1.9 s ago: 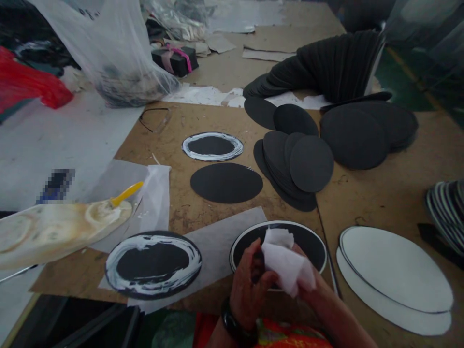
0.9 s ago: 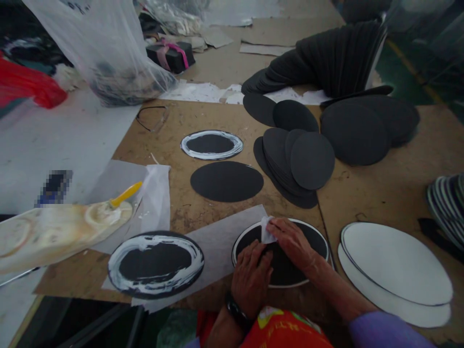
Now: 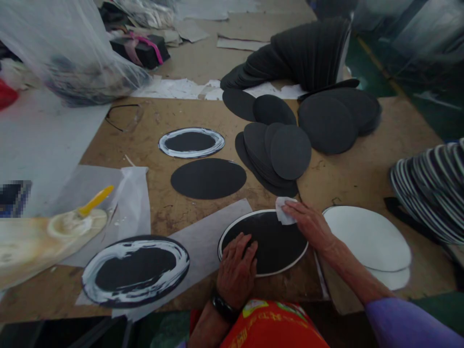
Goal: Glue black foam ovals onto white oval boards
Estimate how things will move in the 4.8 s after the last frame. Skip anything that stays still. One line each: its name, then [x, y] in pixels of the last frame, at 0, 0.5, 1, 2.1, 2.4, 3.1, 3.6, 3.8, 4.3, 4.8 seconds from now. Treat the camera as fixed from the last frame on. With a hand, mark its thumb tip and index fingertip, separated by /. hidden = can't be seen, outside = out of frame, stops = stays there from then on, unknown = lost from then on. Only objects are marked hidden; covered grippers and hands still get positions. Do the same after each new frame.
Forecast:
white wiping cloth: [286, 210] [345, 177] [369, 175] stops
white oval board: [368, 237] [368, 237] [368, 237] [368, 237] [368, 237] [377, 237] [356, 226] [286, 248] [267, 249] [252, 260]
black foam oval with glue on one side: [136, 270] [136, 270] [136, 270] [136, 270] [136, 270] [136, 270] [136, 270] [136, 270] [136, 270] [129, 285]
left hand: [251, 258]/[259, 244] [249, 258]/[258, 245] [257, 258]/[262, 242] [203, 229]/[204, 219] [216, 218]/[211, 205] [251, 252]/[261, 244] [256, 256]/[258, 242] [242, 250]/[236, 235] [226, 259]/[222, 245] [84, 311]/[91, 305]
right hand: [287, 216]/[271, 211] [354, 194]/[344, 180] [272, 243]/[271, 223] [274, 178]/[275, 164] [335, 176]/[337, 165] [347, 254]/[344, 230] [344, 261]/[335, 241] [279, 269]/[269, 255] [297, 241]/[300, 225] [242, 250]/[239, 245]

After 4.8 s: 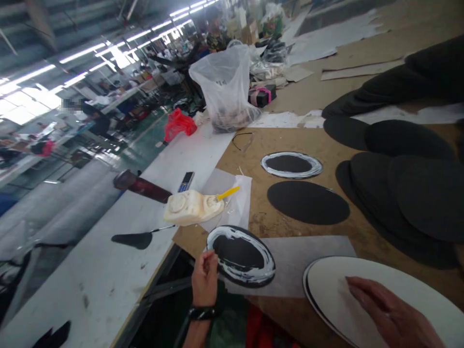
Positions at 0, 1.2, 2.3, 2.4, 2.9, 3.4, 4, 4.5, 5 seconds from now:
white oval board: [377, 304] [378, 295] stops
black foam oval with glue on one side: [241, 255] [221, 260] [216, 257] [215, 256] [317, 292] [416, 318] [407, 293] [405, 290] [412, 285]
left hand: [218, 256]/[217, 255] [207, 244]/[205, 247] [200, 242]/[197, 249] [200, 242]/[198, 248] [246, 259]/[252, 263] [319, 296]/[329, 301] [314, 279]/[319, 282] [313, 279]/[318, 282] [316, 277]/[320, 281]
right hand: [342, 288]/[333, 280] [280, 272]/[276, 268] [281, 270]/[279, 273] [281, 271]/[282, 276] [415, 313]/[403, 305] outside outside outside outside

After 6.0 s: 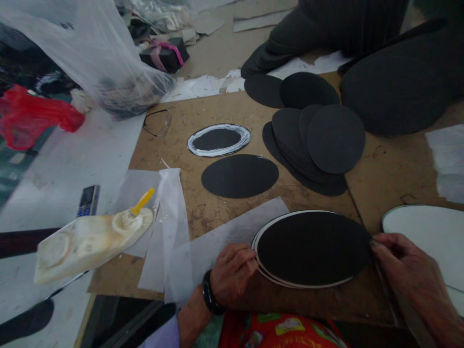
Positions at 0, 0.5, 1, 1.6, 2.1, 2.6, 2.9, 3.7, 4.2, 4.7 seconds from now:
black foam oval with glue on one side: [315, 248] [316, 248] [304, 248] [300, 246] [300, 247] [302, 245] [301, 244] [302, 246] [299, 246] [305, 256]
left hand: [253, 268]/[260, 266] [286, 273]/[293, 258] [293, 263]/[295, 247] [303, 247]/[307, 226] [305, 249]/[307, 226] [310, 252]/[309, 226] [310, 252]/[309, 227] [268, 243]/[260, 229] [269, 242]/[257, 230] [263, 262]/[251, 257]
right hand: [373, 242]/[374, 242] [372, 242]/[374, 242] [368, 238]/[366, 239] [371, 232]/[364, 234] [365, 233]/[360, 237] [369, 234]/[365, 237] [370, 236]/[365, 238] [363, 238]/[360, 239] [366, 241]/[364, 243] [358, 248]/[357, 247]

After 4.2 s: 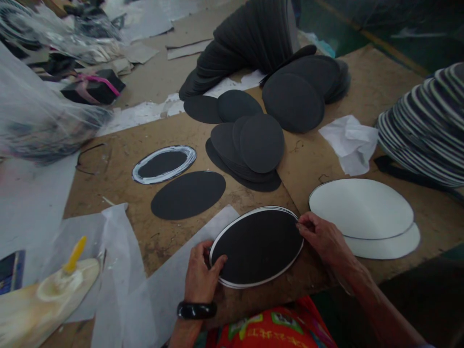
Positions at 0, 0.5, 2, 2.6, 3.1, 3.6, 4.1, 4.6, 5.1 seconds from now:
white oval board: [256, 247] [260, 254] [154, 298] stops
black foam oval with glue on one side: [257, 247] [261, 256] [153, 299] stops
left hand: [223, 254]/[214, 245] [217, 277]/[205, 277] [151, 280]/[147, 262] [165, 278]/[148, 256] [166, 279]/[158, 257] [165, 280]/[159, 257] unknown
right hand: [299, 225]/[300, 227] [296, 234]/[299, 232] [181, 265]/[183, 269] [180, 274]/[181, 276] [185, 265]/[186, 268] [190, 266]/[189, 266] [191, 263]/[191, 265] [192, 261]/[194, 263] [174, 305]/[171, 268]

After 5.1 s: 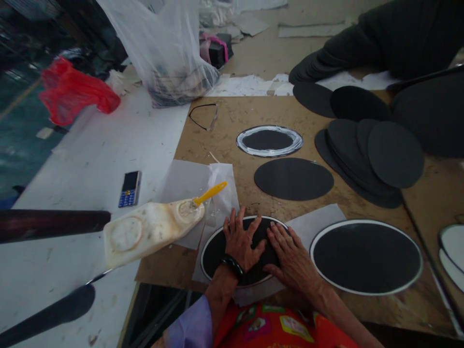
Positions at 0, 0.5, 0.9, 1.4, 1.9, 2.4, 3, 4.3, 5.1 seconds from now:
left hand: [263, 239]/[260, 217] [259, 253]/[260, 230] [248, 312]/[234, 269] [273, 309]/[259, 258] [300, 301]/[278, 245] [260, 304]/[231, 260] [239, 266]/[223, 239] [226, 255]/[224, 239] [245, 227]/[243, 210]
right hand: [264, 265]/[266, 233] [266, 263]/[267, 234] [266, 262]/[266, 234] [271, 277]/[268, 238] [275, 274]/[269, 241] [274, 283]/[268, 238] [260, 269]/[258, 238] [279, 237]/[281, 217] [314, 186]/[307, 180]

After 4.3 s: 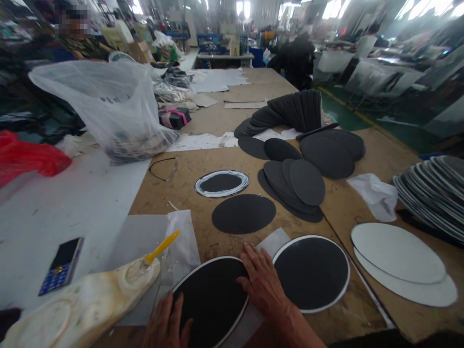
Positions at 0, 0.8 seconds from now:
left hand: [185, 320]/[180, 298] [203, 277]/[200, 257]
right hand: [239, 277]/[238, 255] [259, 218]/[255, 213]

